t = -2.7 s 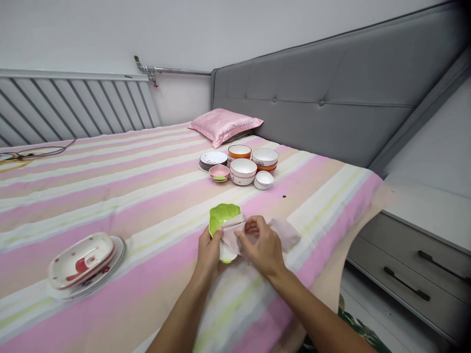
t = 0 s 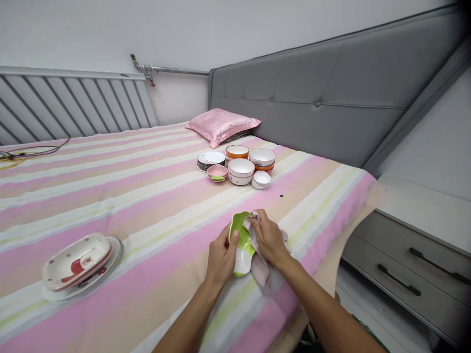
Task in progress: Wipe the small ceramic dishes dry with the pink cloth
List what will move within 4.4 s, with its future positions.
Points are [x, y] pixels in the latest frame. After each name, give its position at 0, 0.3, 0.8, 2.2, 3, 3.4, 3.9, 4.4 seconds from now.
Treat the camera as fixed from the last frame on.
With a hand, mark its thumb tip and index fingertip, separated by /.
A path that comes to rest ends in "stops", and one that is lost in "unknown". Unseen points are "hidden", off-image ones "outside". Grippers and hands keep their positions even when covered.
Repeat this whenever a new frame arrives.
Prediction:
green and white leaf-shaped dish: [242, 242] [240, 247] [233, 235] [238, 225] [233, 225] [234, 231] [232, 232] [243, 245]
left hand: [239, 233]/[241, 224] [238, 233]/[244, 231] [227, 228]/[231, 224] [245, 239]/[240, 222] [230, 228]/[231, 218] [231, 229]/[234, 223] [227, 224]/[232, 230] [238, 232]/[243, 223]
right hand: [254, 219]/[251, 219] [250, 222]/[249, 225] [242, 229]/[238, 224] [249, 223]/[247, 221] [251, 223]/[251, 226] [247, 227]/[249, 230] [248, 229]/[242, 227] [243, 228]/[246, 232]

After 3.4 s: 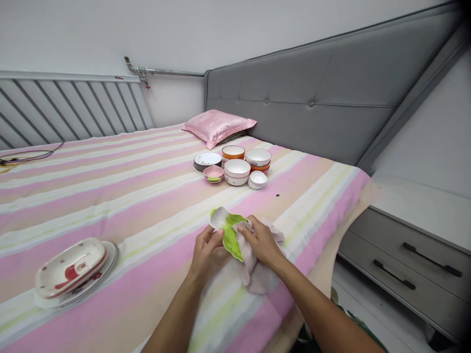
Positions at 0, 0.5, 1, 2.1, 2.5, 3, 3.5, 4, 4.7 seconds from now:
green and white leaf-shaped dish: [229, 231] [227, 232] [238, 245] [225, 222] [233, 233] [241, 241] [236, 242] [234, 247] [233, 233]
pink cloth: [258, 258] [258, 258] [263, 253] [252, 250] [252, 250] [254, 255] [254, 251] stops
left hand: [225, 229]/[229, 223] [221, 225]/[227, 230] [233, 232]/[238, 224] [226, 237]/[228, 220] [227, 244]/[234, 222] [230, 252]/[240, 224] [227, 242]/[235, 227] [225, 242]/[235, 228] [224, 230]/[228, 225]
right hand: [242, 227]/[244, 230] [242, 229]/[237, 227] [238, 229]/[241, 233] [240, 228]/[235, 215] [245, 226]/[241, 220] [249, 220]/[248, 218] [252, 218]/[245, 214] [246, 228]/[245, 221] [257, 215]/[251, 216]

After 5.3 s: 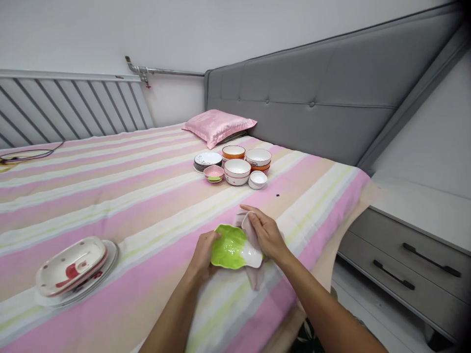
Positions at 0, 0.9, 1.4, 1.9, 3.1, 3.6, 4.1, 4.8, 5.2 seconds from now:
green and white leaf-shaped dish: [234, 248] [226, 246] [220, 241] [218, 238] hidden [228, 248] [232, 233] [231, 245] [231, 248]
pink cloth: [255, 246] [259, 244] [258, 245] [259, 245] [261, 244] [262, 244] stops
left hand: [223, 235]/[226, 236] [220, 234]/[224, 234] [209, 229]/[211, 235] [205, 228]/[208, 232] unknown
right hand: [251, 213]/[241, 205] [236, 233]/[238, 236] [239, 234]/[240, 237] [243, 232]/[244, 238] [237, 238]/[239, 240] [239, 232]/[239, 237] unknown

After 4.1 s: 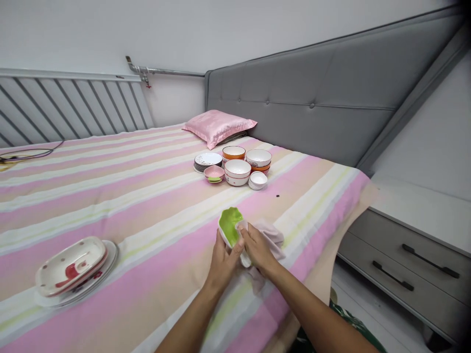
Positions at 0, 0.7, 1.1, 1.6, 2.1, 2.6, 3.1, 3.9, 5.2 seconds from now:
green and white leaf-shaped dish: [233, 233] [231, 246] [232, 248] [223, 243] [233, 249] [234, 250] [230, 250] [216, 251] [213, 247]
pink cloth: [264, 243] [267, 242] [265, 244] [259, 249] [257, 256] [257, 257] [255, 258] [248, 252] [233, 264]
left hand: [241, 240]/[234, 223] [228, 241]/[231, 239] [227, 240]/[230, 242] [219, 237]/[221, 236] [230, 241]/[233, 235] [231, 243]/[236, 238] [225, 241]/[228, 242] [202, 226]/[219, 226] [202, 230]/[212, 228]

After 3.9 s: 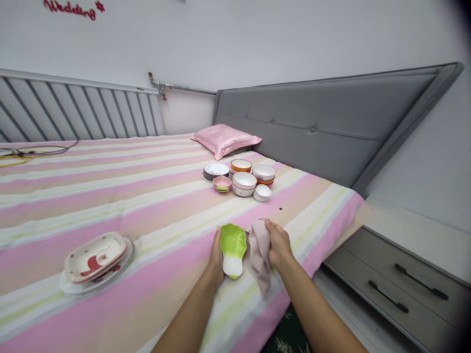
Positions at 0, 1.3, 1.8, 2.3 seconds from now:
green and white leaf-shaped dish: [233, 249] [229, 246] [229, 235] [232, 245]
pink cloth: [260, 253] [252, 258] [257, 249] [255, 256]
right hand: [266, 219]/[264, 221] [224, 286]/[219, 265] [219, 263]/[226, 238] [241, 283]/[225, 274]

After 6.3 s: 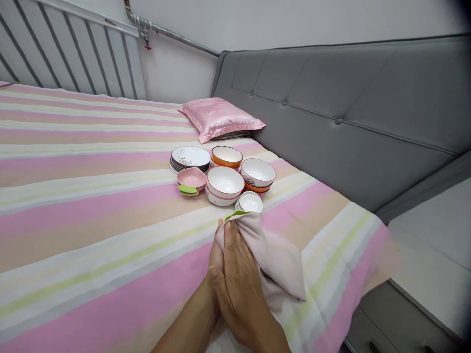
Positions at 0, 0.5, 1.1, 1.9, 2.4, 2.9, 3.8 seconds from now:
green and white leaf-shaped dish: hidden hidden [248, 265] [241, 249] [229, 236] [246, 247] [248, 247]
pink cloth: [269, 258] [282, 259] [262, 272] [261, 270] [268, 269] [260, 270] [260, 268]
right hand: [215, 270]/[227, 228] [231, 257]/[240, 214] [272, 236]/[262, 221] [260, 236]/[259, 228] [242, 246]/[243, 230] [260, 235]/[258, 233] [263, 234]/[261, 232]

